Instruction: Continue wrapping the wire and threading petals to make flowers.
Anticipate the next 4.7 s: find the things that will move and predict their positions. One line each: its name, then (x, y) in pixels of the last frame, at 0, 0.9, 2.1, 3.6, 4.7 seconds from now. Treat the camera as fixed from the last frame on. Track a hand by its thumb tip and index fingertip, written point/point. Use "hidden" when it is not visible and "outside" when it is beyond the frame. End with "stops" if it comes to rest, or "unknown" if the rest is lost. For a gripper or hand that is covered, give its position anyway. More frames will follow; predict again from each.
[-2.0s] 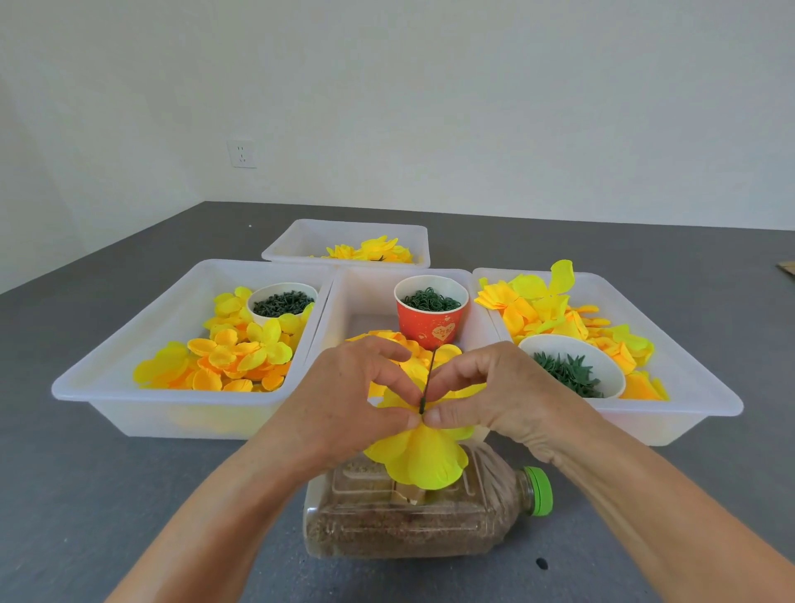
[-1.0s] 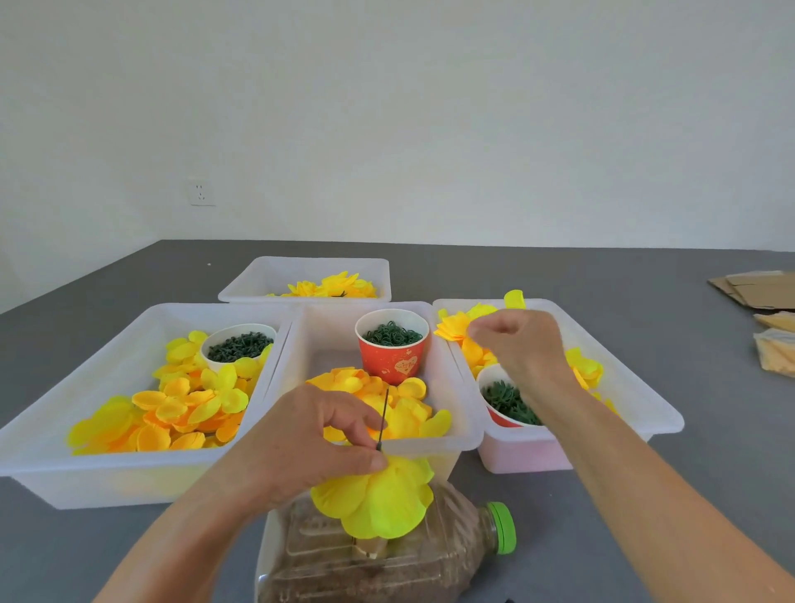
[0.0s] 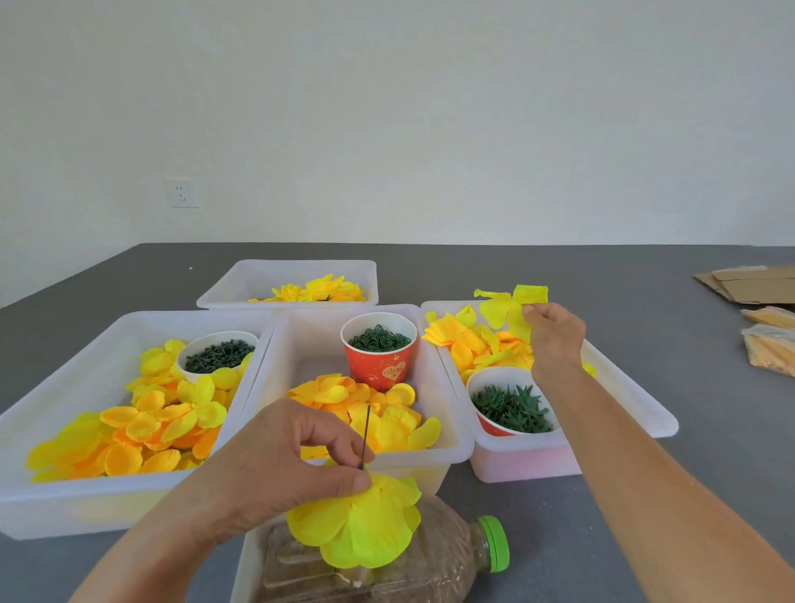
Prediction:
yellow four-lobed fabric petal: (512, 307) (376, 360) (325, 388) hidden (287, 478)
left hand: (370, 488)/(356, 489) (332, 390)/(346, 397) (350, 402)/(340, 387) (355, 336)/(355, 314) (362, 397)/(356, 378)
right hand: (525, 310)/(520, 313) (405, 346)/(389, 347) (369, 391)/(369, 356) (362, 344)/(362, 327) (361, 402)/(355, 389)

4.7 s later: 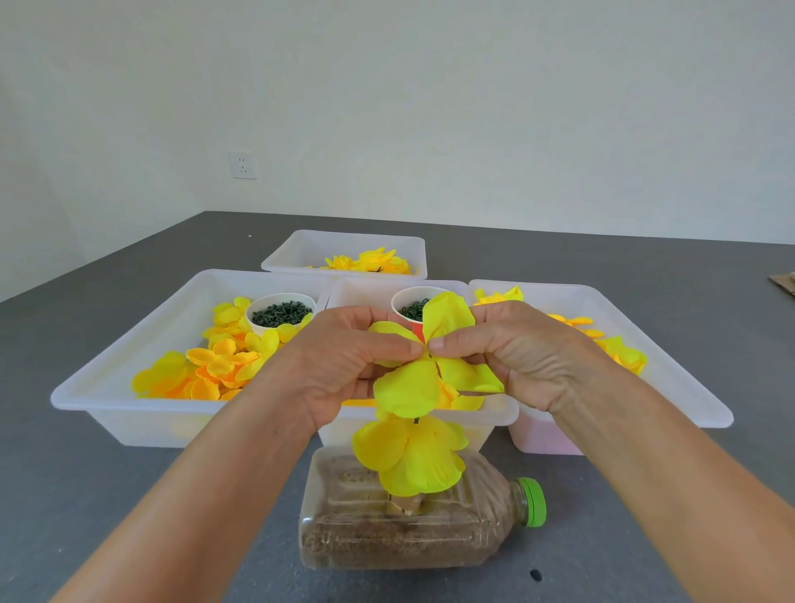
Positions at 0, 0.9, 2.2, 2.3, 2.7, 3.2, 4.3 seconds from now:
yellow four-lobed fabric petal: (427, 354) (425, 381) (420, 416) (420, 415) (418, 425) (417, 430) (419, 443)
left hand: (424, 350)/(420, 333) (419, 378)/(416, 349) (418, 410)/(415, 372) (419, 409)/(416, 373) (417, 420)/(418, 382) (414, 424)/(408, 383) (424, 427)/(420, 421)
right hand: (422, 355)/(417, 344) (425, 385)/(412, 368) (418, 416)/(411, 396) (419, 416)/(409, 396) (420, 431)/(409, 408) (417, 431)/(412, 406) (417, 429)/(418, 385)

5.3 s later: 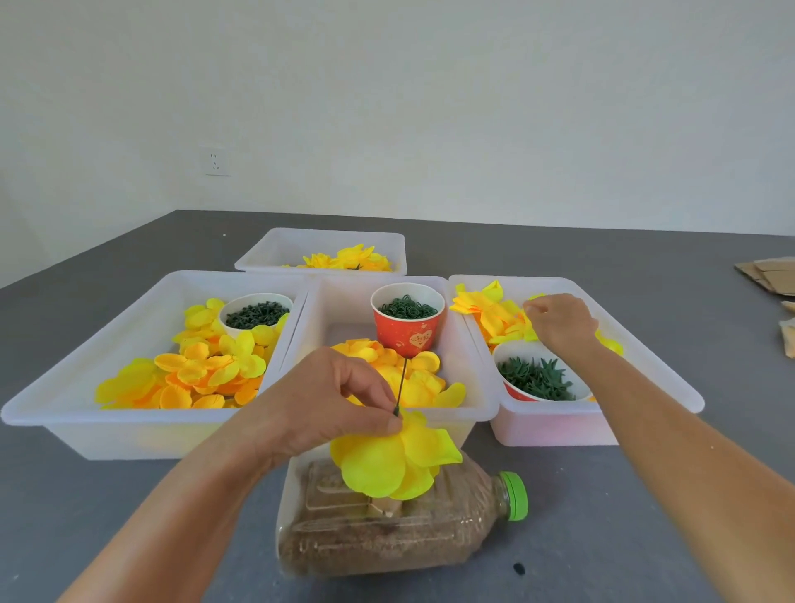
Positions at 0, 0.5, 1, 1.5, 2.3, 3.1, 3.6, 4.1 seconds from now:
yellow four-lobed fabric petal: (530, 321) (537, 304) (508, 305) (460, 305) (430, 302) (408, 302) (407, 311) (404, 336)
left hand: (403, 430)/(399, 426) (402, 431)/(399, 430) (403, 431)/(402, 432) (402, 432)/(401, 428) (397, 335)/(391, 349) (397, 310)/(398, 311) (401, 308)/(398, 316) (394, 339)/(390, 333)
right hand: (539, 310)/(531, 326) (540, 299)/(549, 278) (510, 317)/(531, 252) (450, 315)/(450, 297) (425, 305)/(432, 286) (402, 314)/(404, 296) (405, 325)/(405, 310) (403, 341)/(405, 329)

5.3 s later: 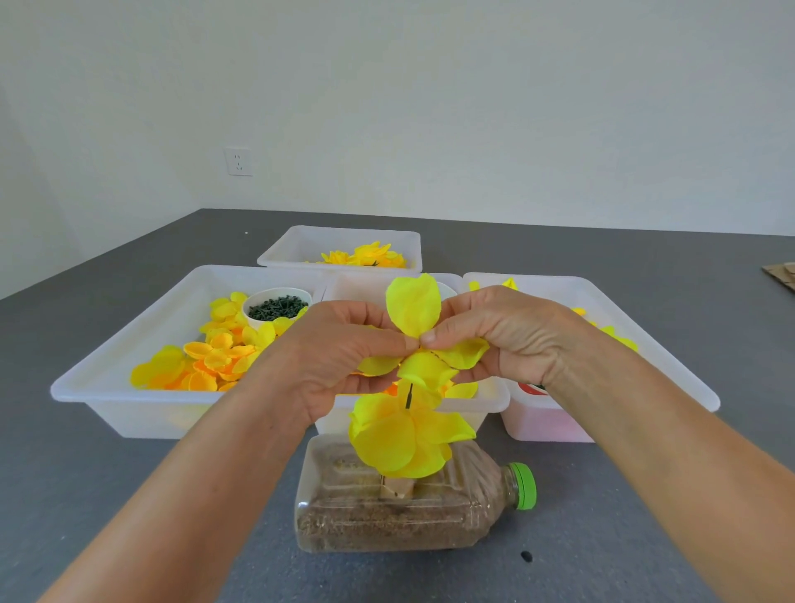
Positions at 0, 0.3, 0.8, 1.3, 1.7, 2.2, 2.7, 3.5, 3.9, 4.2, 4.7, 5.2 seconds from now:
yellow four-lobed fabric petal: (419, 341) (420, 338) (416, 350) (412, 374) (410, 384) (409, 389) (410, 392) (409, 394) (409, 392) (409, 403) stops
left hand: (420, 342)/(410, 335) (422, 340)/(413, 333) (414, 354)/(414, 346) (405, 380)/(407, 356) (402, 387)/(402, 364) (401, 396)/(401, 370) (398, 403)/(403, 371) (403, 399)/(406, 365) (402, 402)/(404, 365) (405, 411)/(403, 377) (404, 411)/(415, 380) (413, 416)/(411, 399)
right hand: (415, 348)/(412, 333) (415, 344)/(411, 328) (413, 353)/(407, 339) (411, 375)/(397, 360) (412, 388)/(409, 372) (408, 393)/(395, 379) (406, 398)/(391, 378) (408, 399)/(406, 387) (416, 401)/(408, 378) (415, 414)/(404, 394) (411, 417)/(405, 390) (416, 415)/(416, 393)

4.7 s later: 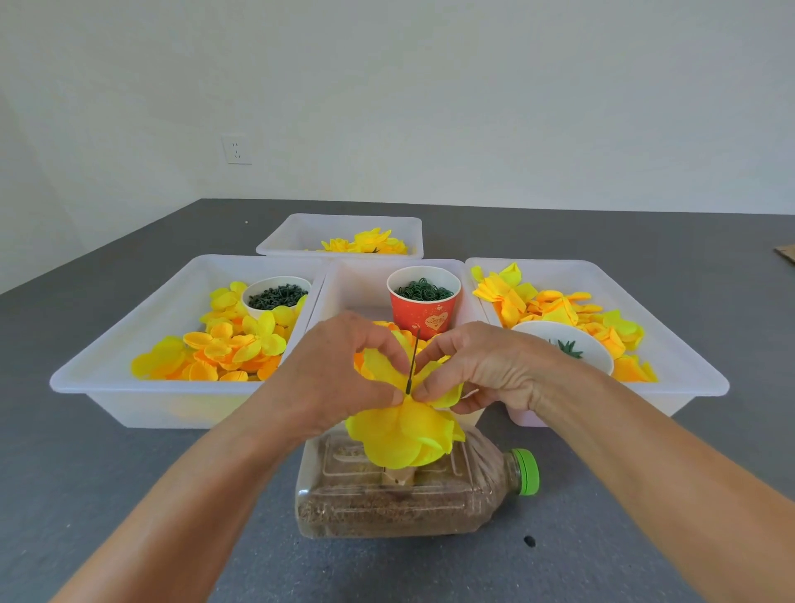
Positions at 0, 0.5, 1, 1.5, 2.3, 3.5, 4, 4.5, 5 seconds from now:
yellow four-lobed fabric petal: (504, 276) (504, 276) (504, 276) (504, 276) (504, 276) (490, 266) (529, 239) (472, 290) (468, 302)
left hand: (404, 398)/(415, 366) (413, 403)/(411, 386) (421, 403)/(415, 371) (426, 402)/(418, 392) (429, 400)/(413, 400) stops
right hand: (412, 404)/(405, 377) (417, 402)/(416, 380) (416, 390)/(436, 393) (417, 394)/(433, 393) (562, 301)/(545, 300) (501, 267)/(505, 266) (554, 232)/(552, 243) (476, 296)/(486, 280) (467, 292)/(476, 282)

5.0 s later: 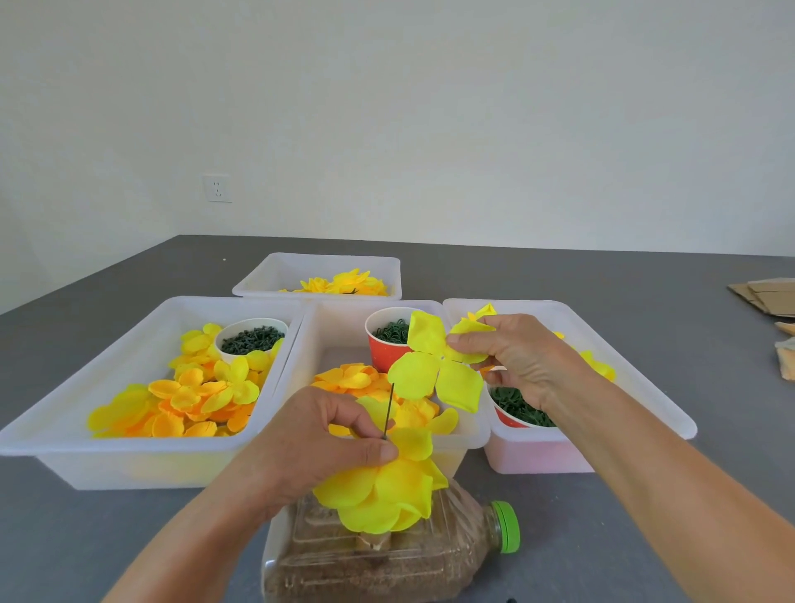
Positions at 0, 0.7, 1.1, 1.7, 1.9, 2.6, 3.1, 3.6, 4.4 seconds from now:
yellow four-lobed fabric petal: (441, 357) (414, 379) (367, 402) (358, 399) (352, 403) (354, 405) (355, 405) (348, 416) (331, 419)
left hand: (404, 454)/(391, 451) (400, 452)/(390, 450) (400, 451)/(392, 446) (396, 452)/(388, 433) (398, 450)/(390, 432) (397, 450)/(390, 436) (396, 450)/(394, 424) (395, 448)/(395, 419) (381, 384)/(381, 381)
right hand: (442, 339)/(452, 327) (445, 348)/(442, 329) (406, 366)/(395, 343) (387, 371)/(386, 355) (383, 372)/(388, 354) (389, 380)/(391, 361) (388, 375)/(395, 360) (382, 378)/(389, 358) (384, 380)/(387, 366)

